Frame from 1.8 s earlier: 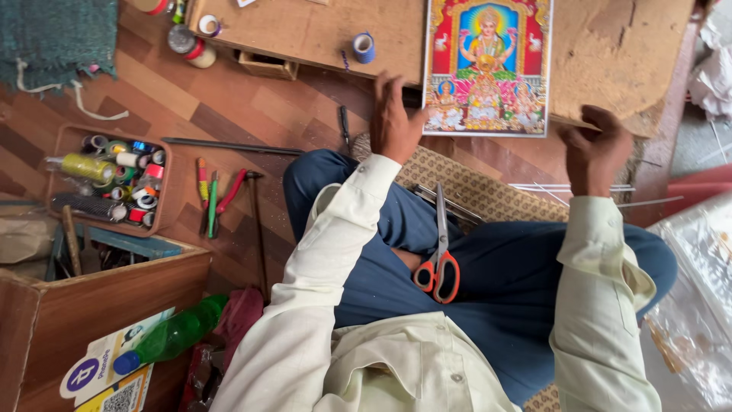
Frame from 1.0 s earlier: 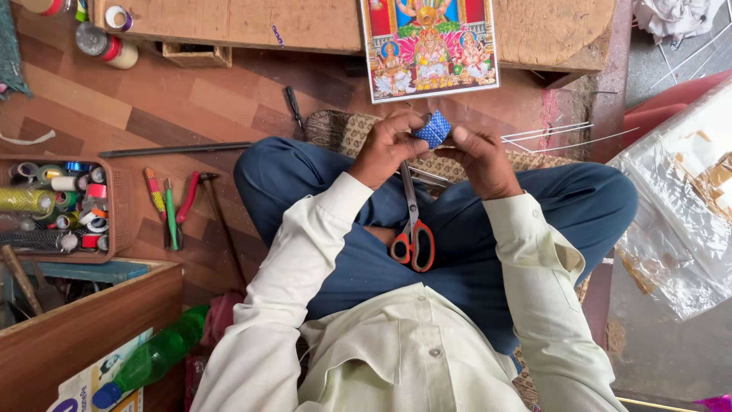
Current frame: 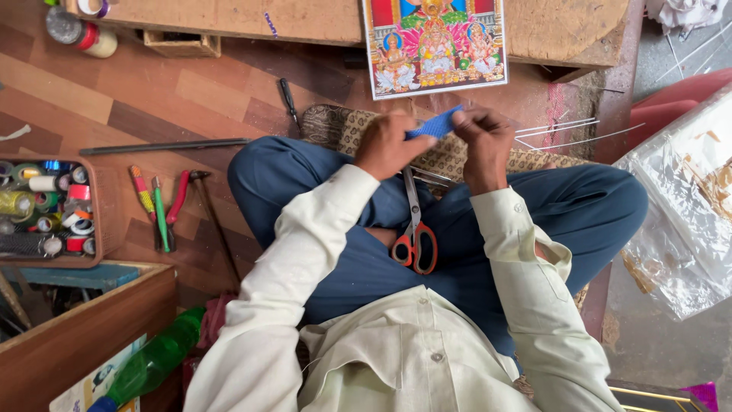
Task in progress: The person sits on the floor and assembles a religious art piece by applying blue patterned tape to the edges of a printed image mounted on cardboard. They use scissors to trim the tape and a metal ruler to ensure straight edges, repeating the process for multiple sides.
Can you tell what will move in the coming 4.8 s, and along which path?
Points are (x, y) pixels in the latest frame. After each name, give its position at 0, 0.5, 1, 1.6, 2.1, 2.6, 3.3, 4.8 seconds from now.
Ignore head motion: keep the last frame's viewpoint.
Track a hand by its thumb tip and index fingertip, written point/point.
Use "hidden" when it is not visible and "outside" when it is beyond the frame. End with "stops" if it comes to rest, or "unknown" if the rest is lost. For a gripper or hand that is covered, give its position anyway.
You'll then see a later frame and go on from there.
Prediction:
roll of blue dotted tape: (412, 133) (356, 101) (364, 92) (362, 92) (364, 91) (372, 103) (365, 111) (361, 106)
left hand: (432, 144)/(415, 139) (381, 100)/(354, 101) (383, 94)/(376, 92) (383, 92)/(376, 90) (384, 91)/(375, 89) (385, 92)/(381, 93) (379, 98)/(376, 99) (379, 93)/(374, 90)
right hand: (460, 113)/(462, 116) (506, 84)/(505, 93) (513, 79)/(511, 87) (513, 77)/(513, 89) (514, 74)/(515, 89) (511, 75)/(514, 88) (411, 123)/(403, 94) (475, 86)/(476, 77)

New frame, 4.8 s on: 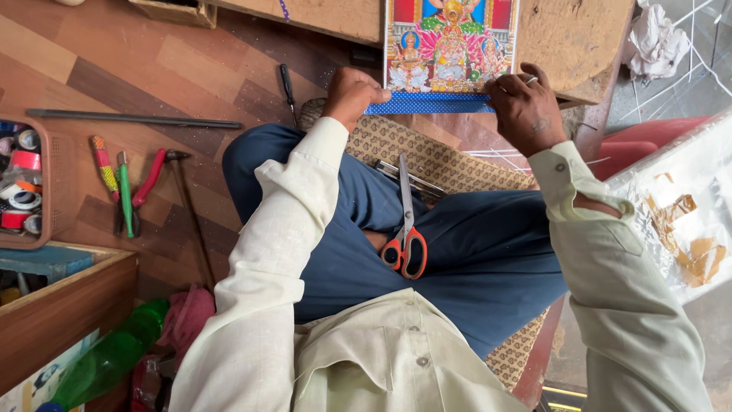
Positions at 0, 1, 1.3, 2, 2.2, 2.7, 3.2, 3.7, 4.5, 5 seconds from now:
colorful deity picture mounted on cardboard: (453, 19) (453, 19) (453, 19) (453, 19) (453, 19) (453, 19) (453, 19) (453, 19) (463, 20) (591, 220)
roll of blue dotted tape: (369, 105) (375, 109) hidden hidden hidden hidden hidden hidden (333, 15) (335, 34)
orange-handled scissors: (407, 224) (407, 224) (407, 224) (404, 229) (399, 194) (393, 162) (390, 161) (414, 212) (400, 242) (400, 242)
left hand: (387, 95)/(381, 91) (392, 99)/(387, 93) (390, 95)/(390, 92) (384, 92)/(395, 68) (379, 87)/(397, 64) (381, 90)/(399, 64) (382, 90)/(399, 63) (373, 68)/(386, 48) (357, 10)/outside (517, 182)/(521, 159)
right hand: (486, 102)/(487, 94) (420, 191)/(421, 173) (401, 231)/(413, 228) (414, 236)/(395, 236) (403, 210)/(384, 208) (386, 179)/(379, 173) (377, 184)/(377, 166) (412, 244)/(423, 212) (447, 99)/(451, 93) (632, 299)/(629, 272)

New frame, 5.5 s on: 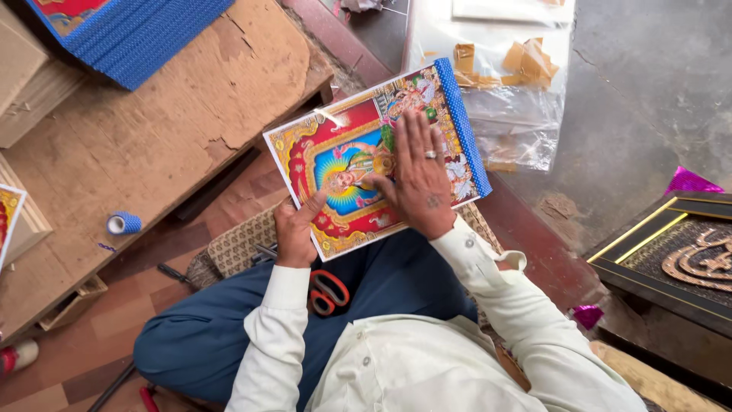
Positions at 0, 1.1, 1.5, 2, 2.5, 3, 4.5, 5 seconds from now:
colorful deity picture mounted on cardboard: (375, 162) (363, 160) (321, 142) (302, 135) (261, 162) (271, 191) (176, 154) (165, 149)
left hand: (321, 195)/(322, 181) (313, 200)/(310, 185) (267, 191)/(261, 173) (251, 196)/(250, 174) (268, 220)/(286, 215) (299, 237)/(313, 237) (171, 223)/(169, 217) (184, 216)/(184, 214)
right hand: (371, 177)/(409, 119) (426, 86)/(423, 61) (412, 130)/(396, 113) (393, 165)/(386, 162) (330, 204)/(339, 86) (259, 84)/(260, 39) (264, 160)/(258, 154) (265, 149)/(265, 151)

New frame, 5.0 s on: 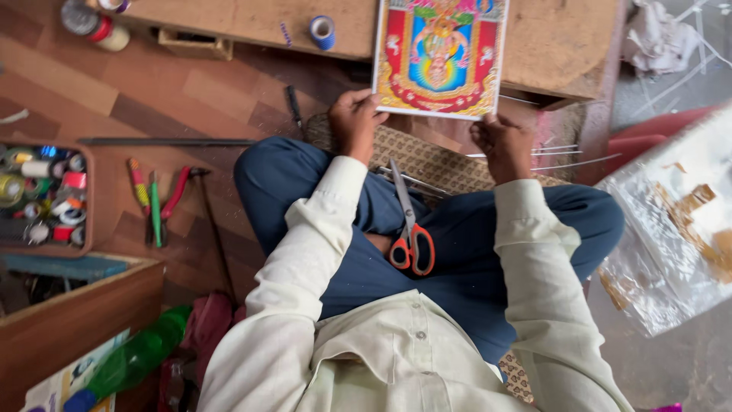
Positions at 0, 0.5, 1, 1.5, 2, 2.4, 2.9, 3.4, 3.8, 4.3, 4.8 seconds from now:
roll of blue dotted tape: (323, 32) (323, 32) (323, 32) (323, 32) (393, 75) (429, 143) (421, 143) (355, 117) (351, 109) (348, 105) (353, 110)
left hand: (375, 95)/(374, 93) (381, 94)/(375, 96) (381, 93)/(375, 91) (362, 74)/(330, 53) (391, 90)/(387, 72) (424, 156)/(424, 143) (429, 158)/(418, 150) (384, 126)/(365, 119) (372, 105)/(352, 100) (373, 100)/(365, 98) (376, 103)/(362, 103)
right hand: (488, 114)/(481, 113) (493, 101)/(486, 113) (492, 91)/(486, 95) (484, 117)/(482, 117) (447, 148)/(450, 128) (440, 152)/(439, 139) (440, 145)/(439, 146) (496, 107)/(499, 119) (498, 101)/(499, 112) (497, 96)/(498, 106) (499, 95)/(499, 106)

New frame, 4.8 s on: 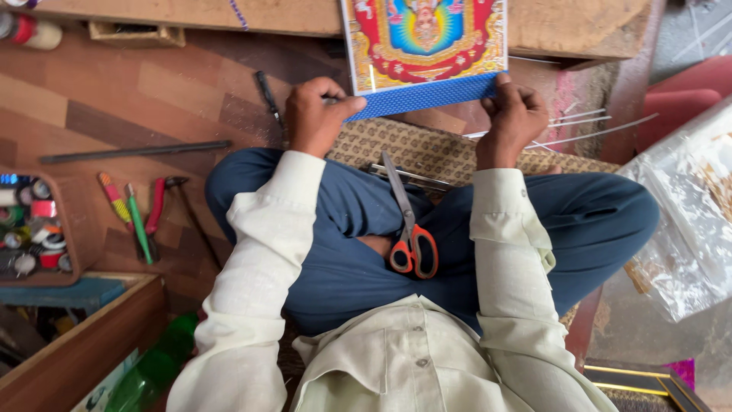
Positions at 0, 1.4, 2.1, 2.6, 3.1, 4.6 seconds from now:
roll of blue dotted tape: (334, 105) (343, 108) (346, 116) (343, 122) hidden hidden
orange-handled scissors: (409, 223) (409, 223) (409, 223) (409, 223) (413, 225) (375, 174)
left hand: (358, 101)/(342, 102) (358, 94)/(351, 95) (363, 97)/(358, 100) (356, 100)/(354, 103) (357, 97)/(361, 75) (352, 101)/(361, 73)
right hand: (507, 75)/(508, 88) (506, 74)/(511, 84) (395, 133)/(377, 106) (486, 128)/(492, 93) (397, 271)/(410, 244) (355, 205)/(352, 194)

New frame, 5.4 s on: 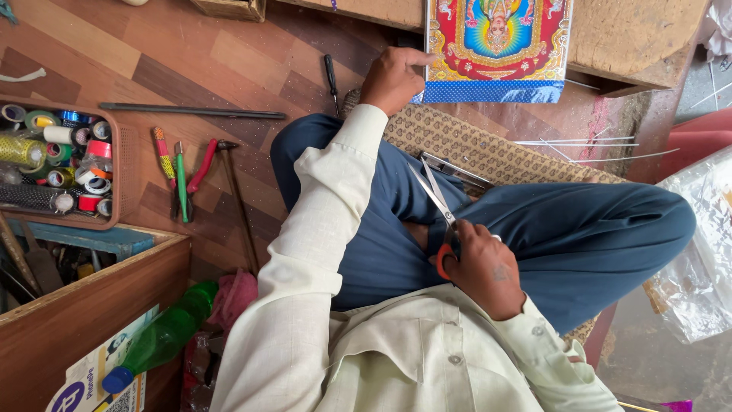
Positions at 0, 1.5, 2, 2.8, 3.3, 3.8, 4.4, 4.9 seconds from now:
colorful deity picture mounted on cardboard: (498, 14) (502, 2) (584, 46) (550, 96) (554, 92) (549, 97) (556, 93) (572, 94)
left hand: (418, 78)/(432, 55) outside (598, 44)/outside (504, 50)/(496, 41) (510, 23)/(500, 38) (515, 37)/(504, 50) (520, 25)/(510, 37) (518, 27)/(512, 37)
right hand: (444, 253)/(456, 231) (466, 81)/(472, 75) (648, 131)/(656, 106) (645, 100)/(644, 88) (659, 78)/(652, 85) (658, 82)/(656, 91) (668, 82)/(711, 64) (550, 85)/(553, 54)

